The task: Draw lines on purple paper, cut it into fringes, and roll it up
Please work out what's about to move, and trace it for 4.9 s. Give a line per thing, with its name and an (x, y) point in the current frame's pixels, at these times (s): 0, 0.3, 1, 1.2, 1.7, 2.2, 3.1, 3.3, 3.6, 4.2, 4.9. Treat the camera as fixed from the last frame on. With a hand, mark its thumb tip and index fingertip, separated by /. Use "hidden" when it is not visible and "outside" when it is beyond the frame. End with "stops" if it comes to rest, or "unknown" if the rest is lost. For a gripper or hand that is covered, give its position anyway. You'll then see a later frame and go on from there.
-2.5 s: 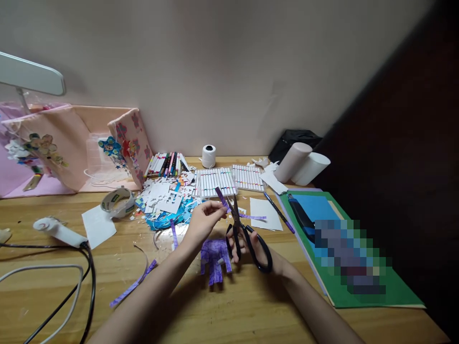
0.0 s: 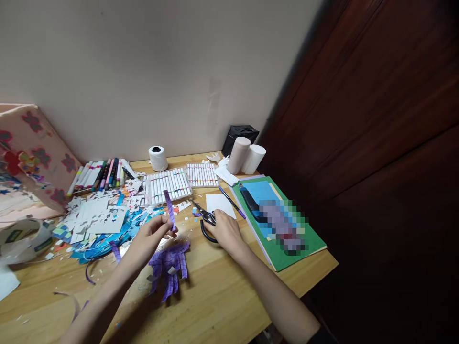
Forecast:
black-handled scissors: (204, 218) (206, 219) (206, 219) (206, 219) (206, 219) (202, 217) (211, 213) (206, 216) (205, 218) (193, 226) (193, 229)
short purple paper strip: (170, 209) (158, 226) (145, 236) (146, 235) (149, 238) (152, 239) (151, 241) (153, 241) stops
left hand: (179, 220)/(174, 228) (166, 235)/(160, 245) (152, 245)/(146, 248) (154, 245)/(148, 249) (155, 245)/(150, 249) (154, 246)/(151, 245) (156, 247)/(153, 246) (158, 247)/(153, 246) (161, 249)/(154, 250) stops
right hand: (205, 222)/(212, 222) (216, 215)/(216, 216) (285, 223)/(273, 214) (294, 228)/(283, 213) (288, 228)/(276, 211) (208, 232)/(202, 232) (204, 222)/(210, 219) (198, 219)/(200, 223) (205, 211)/(197, 224) (193, 216)/(186, 237) (192, 218)/(181, 239)

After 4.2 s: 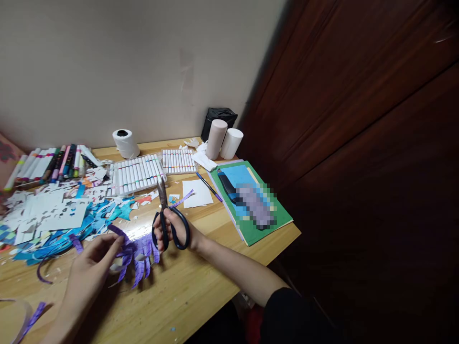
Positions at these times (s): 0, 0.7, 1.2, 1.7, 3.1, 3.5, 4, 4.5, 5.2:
black-handled scissors: (166, 214) (166, 218) (168, 215) (169, 216) (165, 221) (168, 220) (167, 221) (174, 209) (178, 212)
right hand: (162, 204)/(156, 225) (161, 206)/(149, 228) (170, 205)/(157, 224) (175, 208)/(161, 228) (178, 207)/(142, 237) (170, 204)/(154, 232) (161, 209)/(160, 231) (172, 213)/(179, 214) (188, 203)/(189, 204)

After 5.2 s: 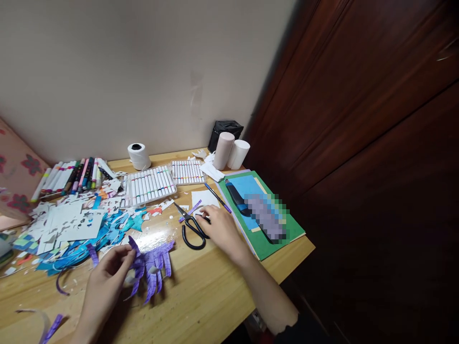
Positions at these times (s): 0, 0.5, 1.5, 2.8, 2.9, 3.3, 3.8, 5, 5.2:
short purple paper strip: (133, 246) (137, 244) (137, 246) (127, 244) (126, 244) (127, 246) hidden (137, 258) (138, 257)
fringed purple paper piece: (153, 268) (153, 268) (153, 268) (153, 268) (153, 268) (153, 268) (153, 268) (156, 280) (156, 280)
left hand: (139, 251)/(133, 250) (142, 251)/(135, 251) (139, 251)/(134, 251) (132, 248)/(131, 249) (131, 249)/(130, 249) (129, 254)/(134, 254) (125, 308)/(130, 273) (135, 271)/(135, 276) (136, 267)/(135, 274)
right hand: (199, 214)/(200, 215) (293, 226)/(290, 219) (281, 225)/(279, 216) (228, 219)/(225, 219) (204, 226)/(204, 227) (143, 245)/(143, 236) (164, 223)/(163, 222) (150, 277)/(148, 278) (147, 277)/(146, 277)

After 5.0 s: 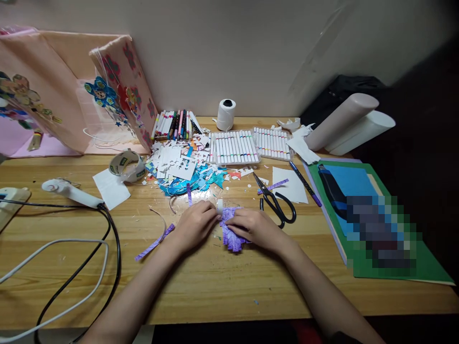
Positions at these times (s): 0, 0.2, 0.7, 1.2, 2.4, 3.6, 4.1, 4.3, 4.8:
short purple paper strip: (220, 207) (220, 207) (220, 205) (219, 206) (220, 214) (218, 220) (214, 213) stops
left hand: (220, 217)/(216, 220) (220, 214)/(216, 219) (219, 209)/(216, 217) (218, 210)/(215, 218) (220, 219)/(218, 220) (227, 223)/(223, 222) (223, 219)/(220, 223) stops
right hand: (229, 227)/(225, 227) (227, 226)/(224, 225) (225, 224)/(222, 224) (224, 223)/(223, 224) (224, 224)/(223, 221) (236, 215)/(227, 220) (231, 234)/(228, 223) (229, 225)/(228, 222) (233, 217)/(226, 209)

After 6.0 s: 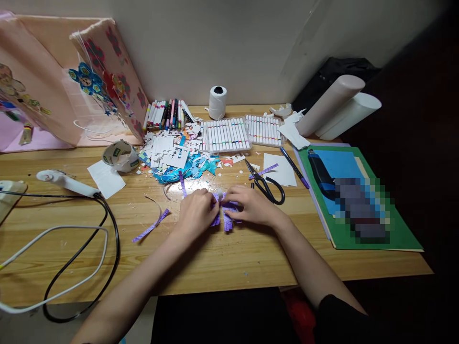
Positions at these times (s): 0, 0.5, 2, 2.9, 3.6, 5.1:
left hand: (217, 202)/(213, 205) (217, 203)/(218, 205) (221, 203)/(219, 207) (221, 204)/(219, 208) (223, 205)/(222, 205) (226, 205)/(223, 207)
right hand: (226, 211)/(222, 208) (227, 204)/(224, 205) (230, 217)/(225, 203) (233, 202)/(227, 202) (226, 193)/(232, 201) (230, 195)/(227, 197)

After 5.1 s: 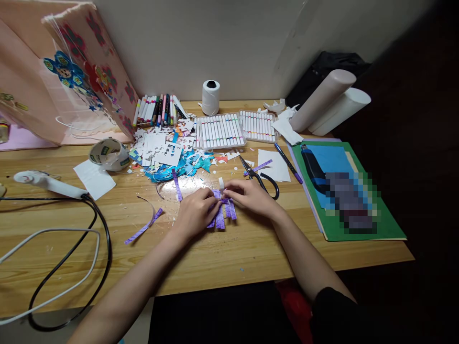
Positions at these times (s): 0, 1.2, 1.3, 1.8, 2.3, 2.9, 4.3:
left hand: (221, 203)/(218, 204) (218, 201)/(217, 201) (218, 201)/(218, 201) (221, 201)/(219, 201) (223, 203)/(224, 204) (225, 202)/(223, 202) (228, 209)/(230, 206)
right hand: (224, 192)/(221, 195) (226, 200)/(227, 202) (227, 200)/(226, 202) (230, 200)/(227, 203) (228, 191)/(232, 199) (239, 210)/(231, 204) (239, 200)/(234, 203)

